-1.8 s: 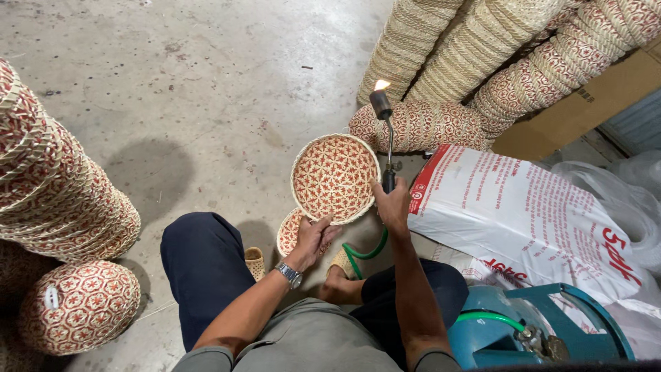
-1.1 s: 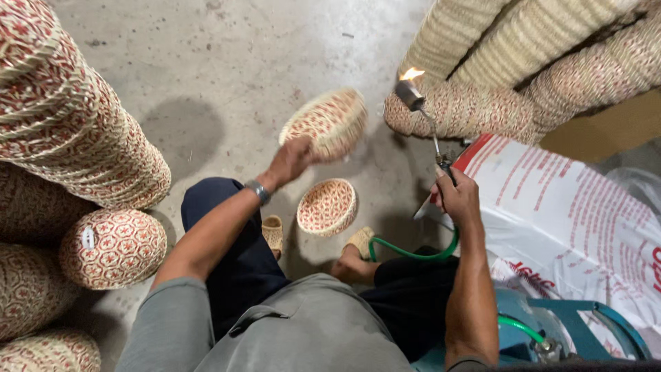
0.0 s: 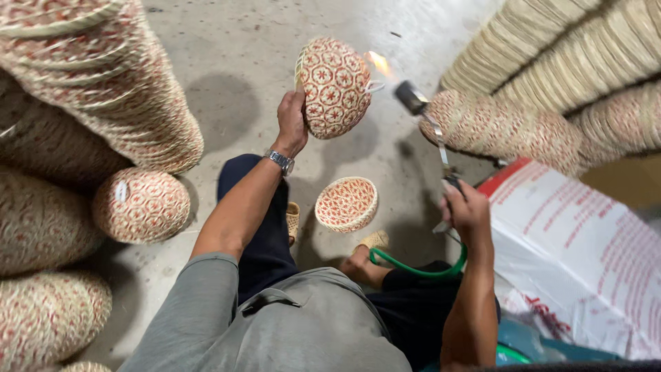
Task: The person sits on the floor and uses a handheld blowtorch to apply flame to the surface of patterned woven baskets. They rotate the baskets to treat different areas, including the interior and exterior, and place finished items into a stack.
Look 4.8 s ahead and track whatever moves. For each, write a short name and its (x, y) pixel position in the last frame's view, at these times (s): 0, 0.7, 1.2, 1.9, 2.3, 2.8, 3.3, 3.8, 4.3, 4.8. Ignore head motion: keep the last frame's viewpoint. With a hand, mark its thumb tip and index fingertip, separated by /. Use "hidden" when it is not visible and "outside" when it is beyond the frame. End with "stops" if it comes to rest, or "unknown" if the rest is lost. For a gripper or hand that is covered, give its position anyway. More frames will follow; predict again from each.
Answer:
red and cream patterned woven basket: (334, 88) (143, 175) (124, 197) (123, 196) (131, 199) stops
red and cream patterned woven basket: (346, 204) (346, 204) (346, 204) (346, 204) (346, 204) (342, 193) (347, 156) (309, 95) (288, 77) (291, 64)
gas blowtorch with green hose: (441, 150) (435, 147) (436, 140) (432, 136) (437, 140) (453, 155) (438, 161) (410, 147) (393, 133) (377, 154)
left hand: (298, 89)/(305, 93) (112, 217)/(117, 202) (97, 239)/(103, 229) (115, 186)/(107, 180) (129, 160)/(91, 153) (364, 222)/(365, 196) (333, 154)/(335, 153) (274, 67)/(276, 86) (237, 59)/(252, 63) (237, 54)/(258, 49)
right hand: (449, 187)/(441, 191) (442, 178)/(439, 191) (441, 175)/(442, 188) (439, 173)/(440, 185) (437, 177)/(436, 192) (448, 190)/(445, 198) (438, 200)/(435, 206) (420, 188)/(423, 202) (408, 175)/(411, 188) (399, 192)/(400, 201)

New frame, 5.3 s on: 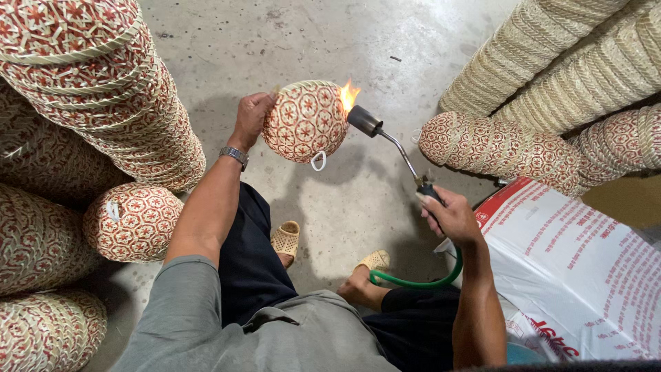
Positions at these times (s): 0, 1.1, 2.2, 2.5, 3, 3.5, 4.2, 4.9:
red and cream patterned woven basket: (306, 121) (309, 108) (298, 91) (307, 103) (301, 95) (301, 96) (339, 125) (361, 199)
gas blowtorch with green hose: (404, 157) (376, 155) (391, 167) (410, 143) (379, 161) (404, 153) (411, 128) (412, 146)
left hand: (273, 96)/(275, 112) (288, 103)/(294, 111) (255, 89)/(261, 91) (263, 93)/(270, 90) (266, 93)/(273, 91) (312, 139)/(310, 137) (341, 176)/(340, 173) (332, 169)/(331, 166)
right hand: (423, 196)/(420, 201) (398, 193)/(397, 187) (412, 202)/(410, 202) (433, 187)/(428, 188) (403, 202)/(400, 202) (419, 189)/(424, 201) (398, 166)/(406, 177) (401, 189)/(410, 196)

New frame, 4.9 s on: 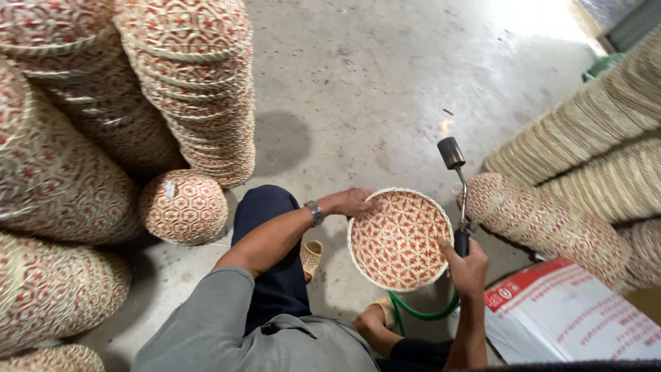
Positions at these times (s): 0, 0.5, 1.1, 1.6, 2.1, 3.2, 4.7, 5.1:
red and cream patterned woven basket: (400, 239) (399, 174) (397, 148) (384, 140) (390, 159) (403, 207) (376, 138) (382, 147)
gas blowtorch with green hose: (464, 202) (420, 200) (417, 204) (438, 193) (454, 200) (488, 223) (424, 232) (462, 231)
left hand: (380, 203)/(378, 200) (369, 178)/(366, 174) (367, 167)/(356, 148) (359, 162)/(342, 145) (363, 167)/(360, 156) (384, 227)/(383, 225) (341, 133)/(347, 133) (352, 131)/(355, 139)
right hand: (444, 240)/(450, 249) (428, 236)/(432, 248) (426, 236)/(432, 237) (439, 233)/(444, 232) (452, 242)/(459, 238) (478, 250)/(468, 265) (444, 276)/(443, 294) (472, 265)/(468, 284)

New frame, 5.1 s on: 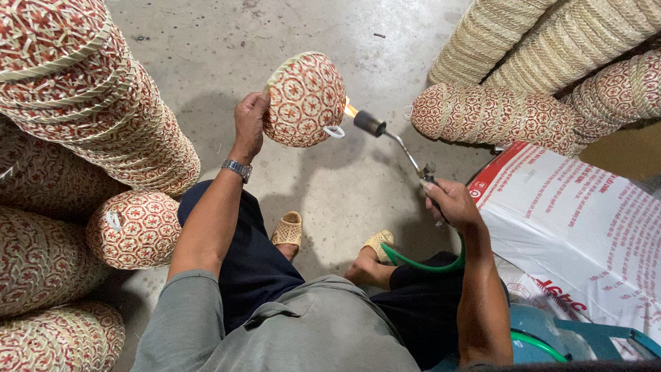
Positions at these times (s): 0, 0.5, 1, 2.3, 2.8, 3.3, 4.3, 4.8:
red and cream patterned woven basket: (304, 99) (319, 111) (314, 103) (299, 116) (273, 77) (267, 62) (201, 128) (214, 115)
gas blowtorch with green hose: (408, 155) (383, 138) (417, 154) (386, 109) (404, 119) (438, 135) (422, 139) (406, 122)
left hand: (265, 94)/(273, 101) (296, 113)/(303, 113) (277, 102)/(286, 101) (275, 114)/(280, 115) (248, 87)/(256, 87) (224, 81)/(222, 65) (173, 146)/(154, 130) (178, 143)/(163, 126)
right hand: (426, 184)/(428, 203) (410, 172)/(415, 189) (435, 183)/(439, 202) (413, 147)/(410, 155) (403, 129)/(400, 141) (443, 176)/(436, 183) (429, 175)/(426, 184) (416, 166)/(413, 178)

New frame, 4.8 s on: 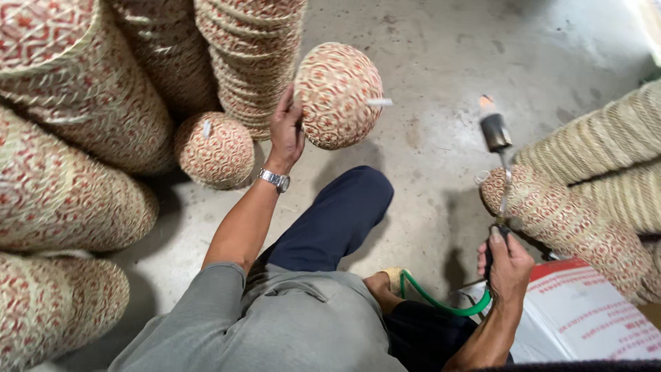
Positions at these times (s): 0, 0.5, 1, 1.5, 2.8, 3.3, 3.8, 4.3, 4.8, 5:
red and cream patterned woven basket: (338, 95) (405, 87) (397, 85) (414, 126) (411, 217) (416, 181) (422, 219) (378, 199) (372, 196) (370, 184)
gas blowtorch with green hose: (506, 188) (505, 181) (469, 190) (479, 165) (482, 172) (500, 192) (500, 200) (517, 220) (506, 214) (504, 214)
left hand: (298, 103)/(293, 83) (357, 75)/(367, 64) (392, 121)/(395, 112) (390, 176)/(403, 177) (379, 201)/(384, 178) (386, 194)/(378, 182) (382, 194)/(387, 177) (351, 209)/(357, 212) (344, 206)/(349, 208) (345, 198)/(351, 197)
right hand: (494, 232)/(484, 241) (506, 229)/(496, 240) (483, 236)/(475, 245) (478, 208)/(473, 216) (457, 222)/(467, 218) (454, 219)/(463, 231) (470, 237)/(479, 236) (485, 245)/(479, 248) (472, 244)/(469, 247) (474, 245)/(468, 248)

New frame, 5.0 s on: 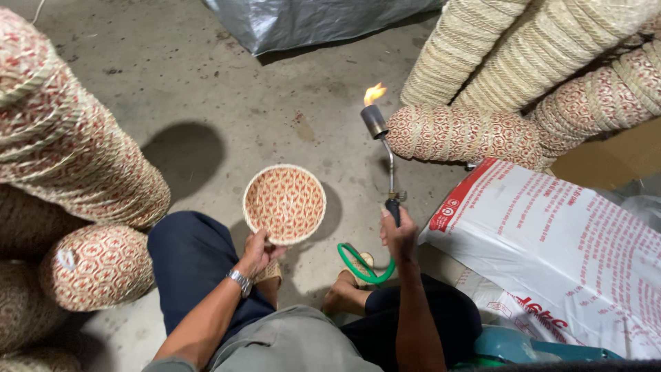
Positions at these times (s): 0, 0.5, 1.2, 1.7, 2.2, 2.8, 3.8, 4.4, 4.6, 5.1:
red and cream patterned woven basket: (284, 205) (259, 143) (282, 146) (271, 140) (281, 170) (315, 250) (262, 165) (258, 137) (259, 131) (211, 121)
gas blowtorch with green hose: (391, 170) (342, 206) (317, 179) (327, 190) (348, 173) (379, 166) (366, 179) (368, 182) (357, 197) (366, 170)
left hand: (269, 232)/(275, 226) (253, 180)/(243, 170) (262, 176)/(254, 165) (258, 175)/(238, 159) (260, 195)/(240, 169) (299, 263)/(299, 257) (239, 154)/(242, 158) (198, 138)/(225, 131) (213, 145)/(233, 132) (168, 150)/(180, 143)
right hand: (384, 211)/(383, 215) (366, 235)/(371, 244) (339, 207)/(346, 206) (348, 216)/(358, 217) (365, 208)/(371, 216) (390, 206)/(390, 217) (391, 215)/(394, 229) (395, 220)/(398, 234) (383, 231)/(388, 244) (386, 212)/(386, 223)

